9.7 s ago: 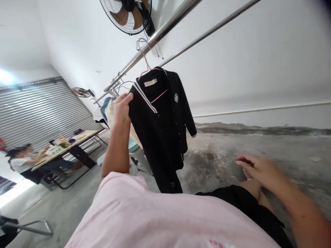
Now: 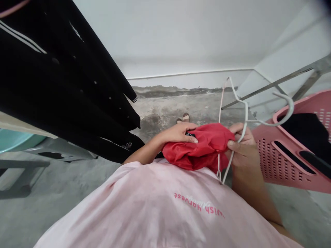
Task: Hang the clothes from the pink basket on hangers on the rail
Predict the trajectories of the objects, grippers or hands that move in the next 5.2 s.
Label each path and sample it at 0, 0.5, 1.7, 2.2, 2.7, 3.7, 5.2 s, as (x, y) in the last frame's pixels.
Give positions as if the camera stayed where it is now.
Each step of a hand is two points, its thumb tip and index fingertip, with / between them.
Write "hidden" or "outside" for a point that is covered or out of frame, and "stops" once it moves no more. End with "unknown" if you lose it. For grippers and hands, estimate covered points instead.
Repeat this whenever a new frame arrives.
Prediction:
red jacket: (199, 147) (188, 131) (194, 127) (194, 126) (192, 126) (197, 128) (222, 119)
white hanger: (235, 127) (233, 124) hidden (239, 137) (231, 129) (216, 138) (243, 84)
left hand: (200, 141)/(202, 132) (169, 106)/(169, 100) (198, 87)/(208, 80) (193, 92)/(200, 89) (196, 99)/(197, 100) (204, 99)/(203, 99) (184, 137)/(189, 128)
right hand: (225, 142)/(230, 135) (222, 133)/(222, 131) unknown

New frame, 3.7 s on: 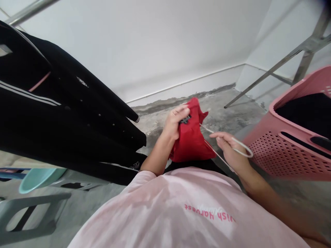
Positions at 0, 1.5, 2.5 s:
red jacket: (191, 136) (208, 125) (172, 128)
white hanger: (215, 141) (217, 90) (157, 98)
left hand: (189, 109)/(190, 109) (180, 147)/(181, 138) (127, 108)/(131, 107)
right hand: (217, 137)/(211, 136) (207, 77)/(209, 80) (211, 118)/(218, 107)

